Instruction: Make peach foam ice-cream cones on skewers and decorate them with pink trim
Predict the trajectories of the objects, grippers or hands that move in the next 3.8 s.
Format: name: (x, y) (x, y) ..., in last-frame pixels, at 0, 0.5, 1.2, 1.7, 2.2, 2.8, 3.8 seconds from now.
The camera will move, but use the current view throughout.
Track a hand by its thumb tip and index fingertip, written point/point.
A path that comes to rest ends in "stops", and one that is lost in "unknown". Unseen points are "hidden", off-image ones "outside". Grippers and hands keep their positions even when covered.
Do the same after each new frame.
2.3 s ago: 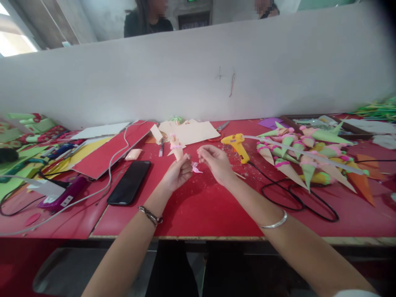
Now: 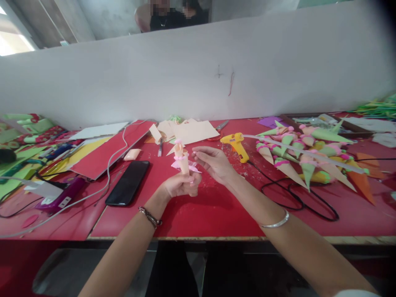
peach ice-cream cone with pink trim: (182, 159) (184, 160) (186, 161) (188, 162) (190, 162) (193, 161) (205, 150)
left hand: (194, 178)/(189, 186) (196, 183)/(191, 189) (204, 184)/(198, 188) (202, 186)/(196, 191) (202, 188)/(196, 191) (206, 185)/(198, 188) (206, 178)/(201, 185)
right hand: (197, 154)/(196, 150) (192, 160)/(192, 157) (188, 165)/(193, 159) (191, 164)/(189, 150) (193, 164)/(186, 156) (190, 166)/(188, 157) (200, 151)/(199, 147)

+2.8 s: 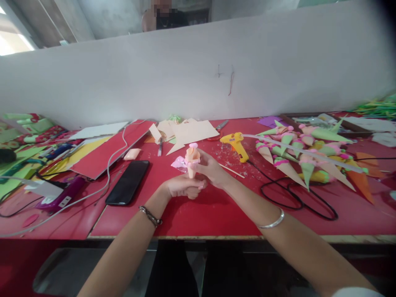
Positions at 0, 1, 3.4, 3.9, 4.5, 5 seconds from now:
peach ice-cream cone with pink trim: (192, 161) (204, 150) hidden hidden hidden hidden
small pink clay packet: (179, 163) (179, 163) (179, 163) (179, 163) (179, 163) (187, 166)
left hand: (205, 184)/(198, 188) (206, 177)/(200, 184) (195, 162)/(191, 172) (195, 167)/(197, 170) (195, 182)/(198, 182) (187, 178)/(195, 161)
right hand: (189, 166)/(188, 156) (199, 151)/(199, 146) unknown

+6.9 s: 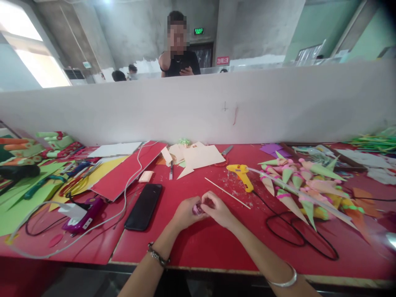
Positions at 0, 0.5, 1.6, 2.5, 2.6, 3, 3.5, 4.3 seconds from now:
small pink clay packet: (198, 209) (192, 198) (181, 189) stops
large peach sheet: (204, 157) (204, 157) hidden (186, 201) (189, 203) (218, 225) (217, 219) (213, 227)
left hand: (208, 215)/(203, 210) (195, 199)/(192, 192) unknown
right hand: (203, 207)/(203, 206) (207, 206)/(197, 204) (205, 209)/(198, 212) (210, 204)/(211, 183) (217, 209)/(207, 194) (249, 235)/(234, 219) (252, 238)/(234, 220) (243, 243)/(229, 235)

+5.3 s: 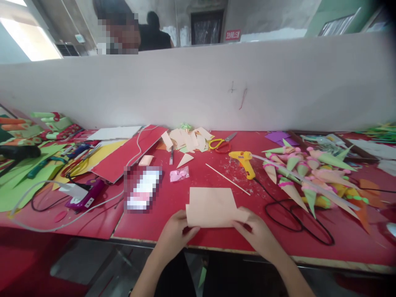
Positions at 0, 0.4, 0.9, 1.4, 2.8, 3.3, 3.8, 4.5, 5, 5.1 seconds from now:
large peach sheet: (212, 207) (212, 206) (213, 204) (212, 204) (214, 221) (211, 203) stops
left hand: (198, 227)/(202, 223) (196, 218)/(196, 223) (195, 212)/(192, 222) (193, 210)/(189, 220) (193, 229)/(202, 225) (197, 215)/(190, 226) (195, 215)/(188, 225) (190, 213)/(189, 220) (195, 214)/(190, 222) (197, 218)/(190, 222)
right hand: (233, 221)/(229, 219) (230, 213)/(236, 223) (231, 208)/(237, 220) (231, 206)/(236, 215) (233, 228)/(226, 225) (232, 212)/(235, 220) (232, 212)/(239, 223) (235, 209)/(237, 216) stops

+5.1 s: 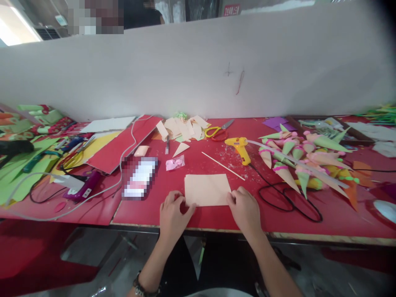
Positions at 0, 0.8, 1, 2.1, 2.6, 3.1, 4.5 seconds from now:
large peach sheet: (208, 190) (211, 206) (208, 197) (212, 203) stops
left hand: (192, 203)/(186, 208) (184, 217)/(195, 216) (190, 214)/(193, 214) (188, 216)/(194, 215) (192, 218)/(195, 215) (191, 225)/(200, 215) (197, 219)/(202, 214)
right hand: (231, 193)/(232, 203) (233, 213)/(224, 210) (231, 208)/(226, 205) (239, 218)/(227, 206) (237, 215)/(227, 209) (240, 215)/(234, 203) (240, 211)/(234, 203)

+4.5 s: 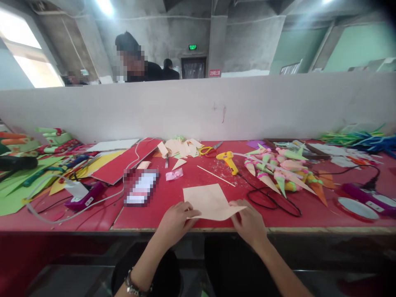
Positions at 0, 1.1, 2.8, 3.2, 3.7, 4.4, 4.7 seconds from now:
large peach sheet: (208, 203) (214, 181) (204, 199) (202, 197) (210, 195) (211, 198) (209, 195)
right hand: (233, 210)/(228, 205) (205, 196)/(214, 179) (212, 194)/(214, 179) (209, 198)/(214, 180) (213, 195)/(212, 184) (212, 199)/(215, 190) (209, 199)/(210, 196)

